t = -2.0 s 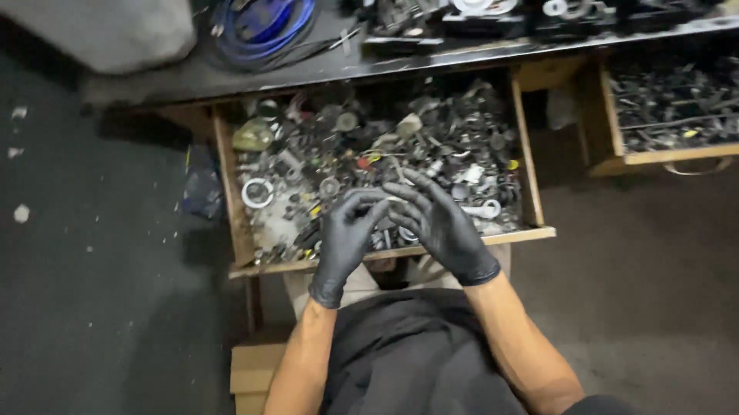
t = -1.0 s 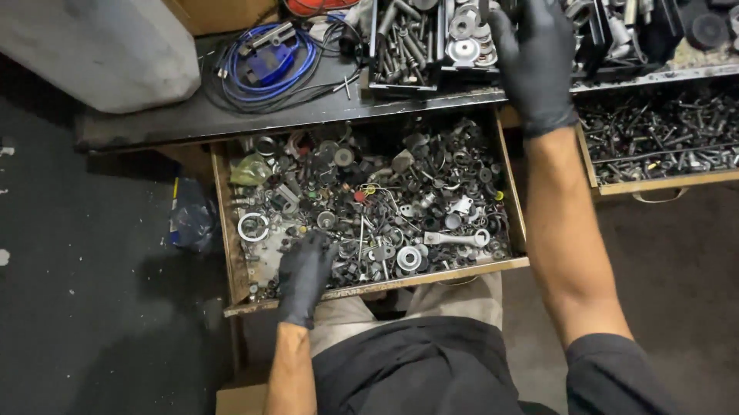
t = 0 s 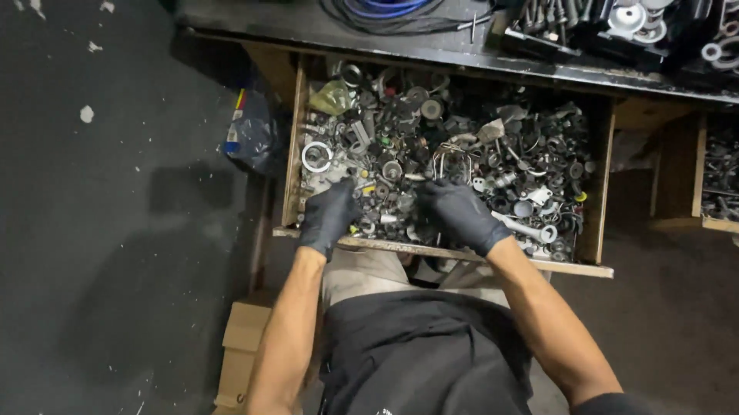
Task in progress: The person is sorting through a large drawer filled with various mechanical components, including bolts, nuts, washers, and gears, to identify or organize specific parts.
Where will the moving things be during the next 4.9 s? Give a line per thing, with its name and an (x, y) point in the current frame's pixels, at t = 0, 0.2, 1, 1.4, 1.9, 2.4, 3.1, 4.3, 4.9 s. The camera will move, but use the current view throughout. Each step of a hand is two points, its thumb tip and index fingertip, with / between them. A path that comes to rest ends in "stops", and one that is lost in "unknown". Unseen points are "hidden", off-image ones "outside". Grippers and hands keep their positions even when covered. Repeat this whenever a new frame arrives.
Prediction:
black plastic parts bin: (552, 28) (552, 28) (552, 28) (552, 28) (552, 28) (552, 28) outside (630, 182) outside
pile of steel bolts: (552, 17) (552, 17) (552, 17) (552, 17) (552, 17) (552, 17) outside (615, 181) outside
left hand: (357, 215)/(353, 202) (360, 202)/(353, 176) (388, 212)/(393, 188) (386, 200)/(388, 181) (388, 191)/(391, 185) (501, 83)/(495, 56) (506, 14)/(501, 6) (573, 187)/(577, 168) outside
right hand: (426, 225)/(419, 211) (438, 219)/(430, 204) (427, 227)/(424, 213) (424, 235)/(415, 224) (426, 224)/(419, 210) (571, 77)/(620, 34) (569, 33)/outside (656, 194)/(607, 167) outside

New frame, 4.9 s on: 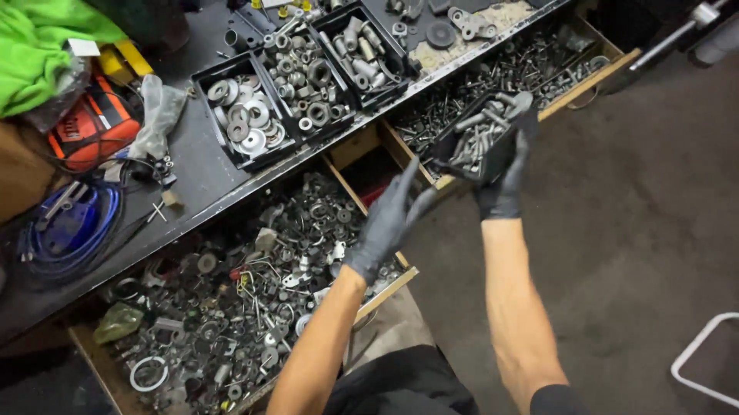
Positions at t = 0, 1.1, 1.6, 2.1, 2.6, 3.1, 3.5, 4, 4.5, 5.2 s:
black plastic parts bin: (485, 136) (498, 83) (480, 102) (313, 252) (226, 247) (215, 178) (192, 160) stops
left hand: (430, 193)/(416, 159) (375, 255)/(371, 226) (368, 263)/(364, 237) (308, 283)/(284, 250) (221, 295)/(203, 266) (210, 212)/(188, 199) (189, 260)/(144, 245) (246, 378)/(230, 360) (268, 318)/(256, 305) (261, 280)/(251, 281)
right hand: (514, 135)/(493, 131) (494, 64)/(547, 62) (503, 80)/(484, 86) (349, 221)/(346, 210) (254, 277)/(268, 231) (259, 241)/(270, 230) (224, 249)/(214, 215) (280, 288)/(266, 282) (283, 312)/(280, 297) (291, 276)/(287, 273)

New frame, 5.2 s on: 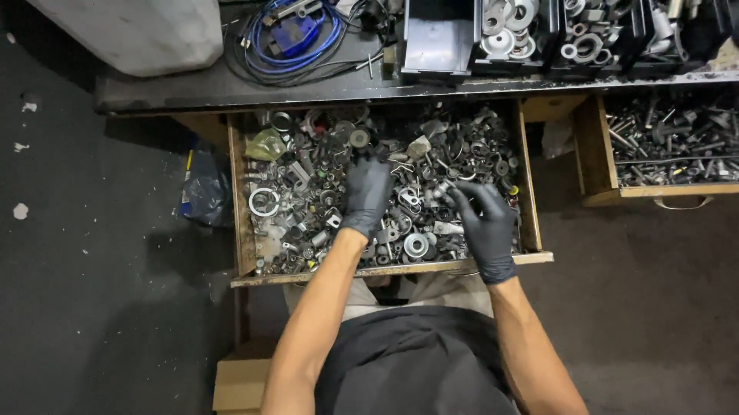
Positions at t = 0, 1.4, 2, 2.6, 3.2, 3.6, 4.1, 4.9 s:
large flat metal ring: hidden hidden hidden (405, 165) (450, 173) (472, 174) (473, 159) (533, 160)
curved wire clip: hidden (485, 9) (434, 12) stops
bent wire clip: hidden hidden hidden (376, 151) (409, 117) (452, 5) (442, 28) (442, 28)
left hand: (399, 180)/(389, 176) (384, 169)/(385, 170) (392, 162)/(390, 155) (374, 144)/(371, 147) (401, 134)/(396, 131) (441, 22)/(431, 10) (457, 185)/(444, 159) (446, 185)/(441, 182)
right hand: (453, 191)/(453, 186) (470, 21)/outside (436, 139)/(430, 124) (425, 161)/(418, 158) (466, 168)/(462, 157) (493, 171)/(488, 154) (500, 160)/(492, 144) (542, 158)/(538, 137)

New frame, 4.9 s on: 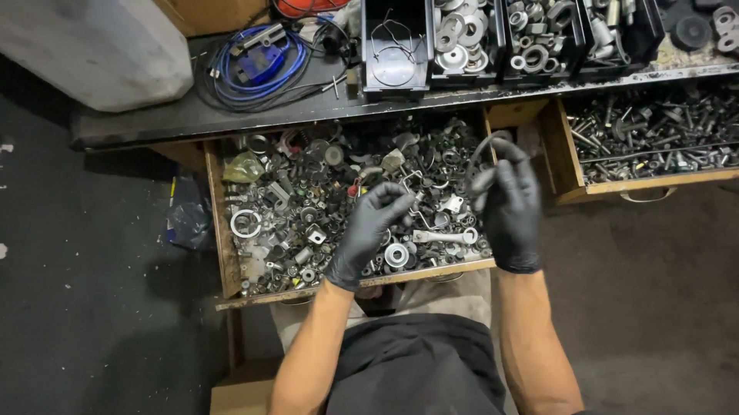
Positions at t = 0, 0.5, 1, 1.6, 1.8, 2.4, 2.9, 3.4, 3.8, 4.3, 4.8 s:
large flat metal ring: (494, 165) (484, 146) (479, 15) (466, 20) stops
bent wire spring clip: (412, 196) (410, 26) (391, 35) (391, 35) (391, 35) (391, 35) (391, 35) (391, 35) (391, 35) hidden hidden
small dark metal bushing: hidden hidden hidden hidden hidden (394, 212) (419, 217) (501, 23) hidden hidden hidden
left hand: (414, 195)/(410, 192) (410, 51)/(406, 25) (331, 226)/(323, 206) (383, 189)/(379, 177) (380, 187)/(378, 176) (393, 210)/(392, 198) (415, 219)/(413, 202) (377, 215)/(381, 202) (353, 221)/(350, 208) (363, 220)/(351, 186) (383, 248)/(371, 226)
right hand: (501, 162)/(497, 143) (506, 142)/(499, 125) (494, 36)/outside (403, 203)/(401, 187) (404, 200)/(400, 176) (390, 227)/(392, 196) (415, 229)/(414, 202) (499, 27)/(506, 9) outside (457, 168)/(454, 156) (364, 199)/(352, 183)

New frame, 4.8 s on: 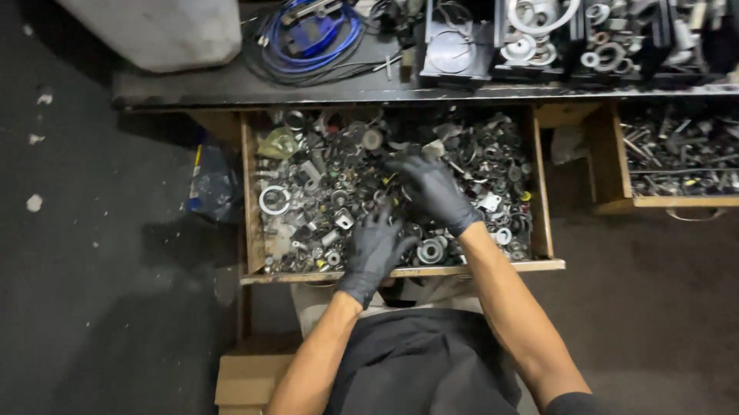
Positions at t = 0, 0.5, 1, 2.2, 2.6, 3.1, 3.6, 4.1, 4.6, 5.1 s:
short wide metal sleeve: hidden hidden hidden hidden hidden hidden (408, 195) (417, 206) (436, 204) (470, 186)
left hand: (415, 240)/(403, 216) (337, 230)/(306, 215) (326, 226)/(316, 216) (365, 228)/(340, 204) (357, 222)/(346, 214) (364, 196)/(374, 189) (412, 212)/(397, 198) (420, 212)/(410, 201) (422, 196)/(421, 209) (470, 199)/(460, 186)
right hand: (402, 188)/(393, 170) (416, 231)/(411, 214) (331, 224)/(322, 215) (475, 54)/(472, 39) (441, 133)/(439, 123) (410, 193)/(403, 181) (420, 222)/(417, 177) (420, 238)/(424, 218) (435, 217)/(443, 202) (473, 195)/(483, 192)

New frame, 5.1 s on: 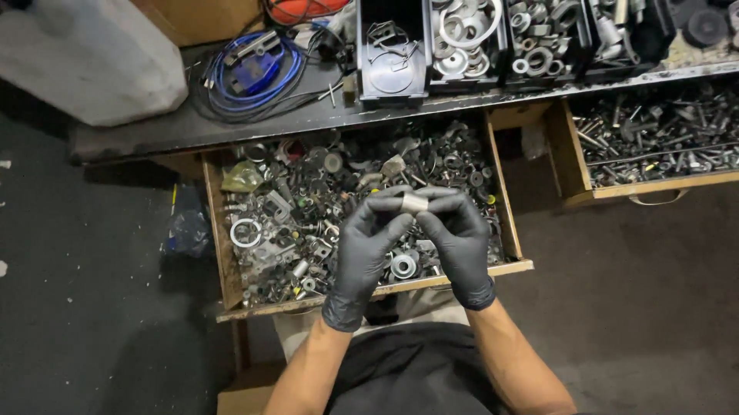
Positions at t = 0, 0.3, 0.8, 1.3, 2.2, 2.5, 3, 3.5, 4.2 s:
short wide metal sleeve: (415, 203) (448, 162) hidden hidden hidden hidden hidden hidden hidden
silver cylindrical spacer: (300, 269) (300, 269) (300, 269) hidden hidden (292, 271) (286, 267) (274, 234) (318, 239)
left hand: (415, 217)/(405, 205) (420, 203)/(409, 162) (372, 217)/(381, 202) (354, 253)/(329, 228) (279, 286)/(274, 270) (309, 277)/(297, 259) (296, 270)/(297, 256) (290, 247)/(279, 208) (284, 270)/(281, 228)
right hand: (419, 212)/(429, 208) (443, 172)/(461, 152) outside (392, 182)/(390, 166) (282, 277)/(283, 259) (311, 251)/(304, 242) (466, 24)/(479, 18) (415, 59)/(415, 52) (334, 247)/(338, 207)

